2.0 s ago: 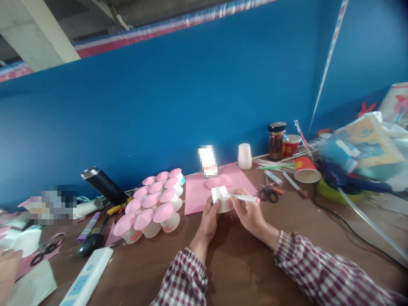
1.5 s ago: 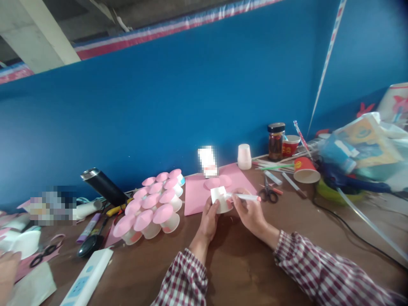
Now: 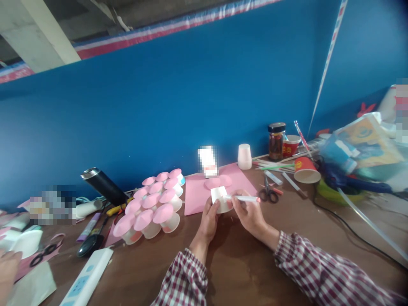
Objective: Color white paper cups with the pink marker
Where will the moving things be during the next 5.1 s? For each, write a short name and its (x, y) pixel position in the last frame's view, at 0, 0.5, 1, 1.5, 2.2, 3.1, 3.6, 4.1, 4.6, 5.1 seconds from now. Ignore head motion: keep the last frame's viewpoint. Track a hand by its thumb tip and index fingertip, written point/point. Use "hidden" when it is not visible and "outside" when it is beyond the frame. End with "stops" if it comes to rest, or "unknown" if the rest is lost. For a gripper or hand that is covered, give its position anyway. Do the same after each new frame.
white paper cup with pink coloring: (221, 199) (221, 199) (219, 198) (212, 197) (216, 193) (219, 194) (219, 194) (214, 195) (212, 196) (221, 201)
pink marker with white barrel: (245, 198) (244, 199) (249, 196) (236, 207) (241, 204) (241, 200) (241, 200) (233, 201) (234, 200) (237, 197)
left hand: (218, 199)/(222, 195) (219, 199)/(221, 195) (215, 199)/(220, 195) (205, 195)/(216, 192) (206, 195)/(218, 192) (212, 198)/(216, 197) (220, 202)/(217, 198) (221, 202)/(219, 195) (220, 199)/(222, 194) (228, 204)/(229, 198)
right hand: (233, 197)/(232, 202) (232, 198)/(230, 201) (236, 194)/(234, 197) (226, 206)/(224, 198) (229, 202)/(229, 194) (231, 201)/(230, 192) (231, 200)/(230, 191) (225, 203)/(225, 190) (224, 203)/(227, 189) (230, 194)/(228, 186)

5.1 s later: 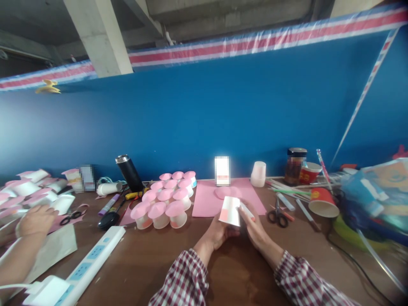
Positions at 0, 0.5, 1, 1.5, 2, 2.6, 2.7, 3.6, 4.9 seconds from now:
white paper cup with pink coloring: (230, 211) (230, 211) (236, 204) (238, 204) (229, 213) (222, 206) stops
pink marker with white barrel: (247, 211) (246, 211) (254, 207) (257, 206) (245, 210) (257, 217) (252, 221) (245, 223) (245, 223)
left hand: (237, 215)/(239, 210) (234, 214)/(238, 214) (235, 213)/(233, 212) (234, 216)/(233, 214) (236, 215)/(237, 210) (226, 212)/(225, 207) (226, 212)/(225, 206) (225, 213)/(226, 210) (226, 216)/(224, 211)
right hand: (241, 206)/(239, 199) (237, 210)/(238, 199) (243, 206)/(246, 197) (244, 205)/(251, 196) (236, 213)/(238, 199) (246, 214)/(241, 210) (241, 219)/(236, 216) (235, 222)/(232, 221) (235, 221)/(232, 223)

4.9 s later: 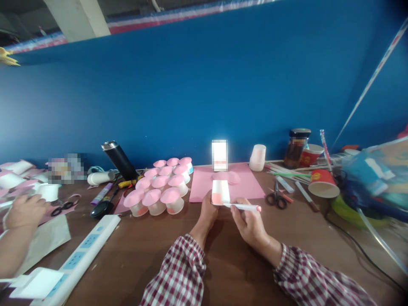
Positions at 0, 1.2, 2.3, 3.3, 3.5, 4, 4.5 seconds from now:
pink marker with white barrel: (244, 207) (245, 204) (247, 202) (250, 201) stops
right hand: (233, 205)/(230, 207) (235, 203)/(232, 206) (237, 202)/(235, 206) (240, 200)/(237, 202) (239, 201)/(237, 203) (238, 201)/(237, 205) (241, 200)/(239, 202)

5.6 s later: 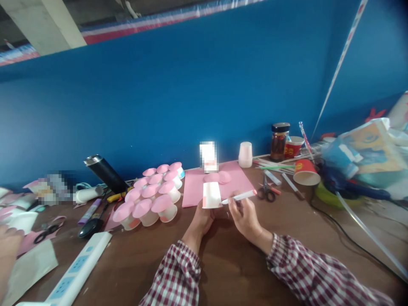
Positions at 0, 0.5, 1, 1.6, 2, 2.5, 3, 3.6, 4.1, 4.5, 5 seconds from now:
white paper cup with pink coloring: (212, 196) (210, 196) (211, 196) (217, 201) (220, 199) (228, 188) (220, 201) (215, 196) stops
pink marker with white barrel: (240, 197) (238, 197) (243, 197) (236, 197) (240, 196) (247, 190) (238, 198) (248, 196) (240, 202) stops
left hand: (219, 198)/(221, 196) (217, 198)/(219, 196) (218, 197)/(221, 194) (226, 201)/(229, 196) (227, 201)/(229, 195) (216, 197)/(216, 192) (207, 189)/(226, 189) (203, 188)/(219, 190) (200, 187)/(213, 188) (201, 188)/(214, 190) (203, 189)/(217, 192)
right hand: (230, 198)/(229, 200) (229, 198)/(228, 203) (233, 193)/(229, 190) (224, 198)/(223, 188) (227, 196)/(229, 186) (233, 187)/(239, 180) (225, 199)/(228, 189) (235, 193)/(232, 191) (228, 202)/(226, 205) stops

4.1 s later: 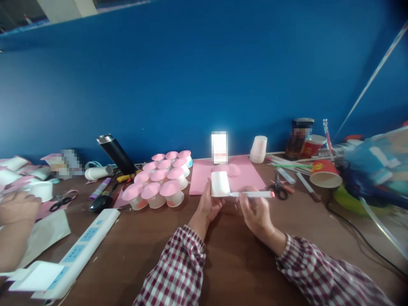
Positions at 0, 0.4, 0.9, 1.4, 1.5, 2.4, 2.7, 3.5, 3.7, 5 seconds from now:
left hand: (210, 177)/(222, 179) (211, 177)/(224, 181) (212, 178)/(226, 183) (213, 178)/(227, 181) (213, 178)/(226, 181) (212, 178)/(225, 181) (214, 178)/(227, 182) (212, 178)/(228, 182) (212, 179)/(230, 184) (211, 178)/(226, 181)

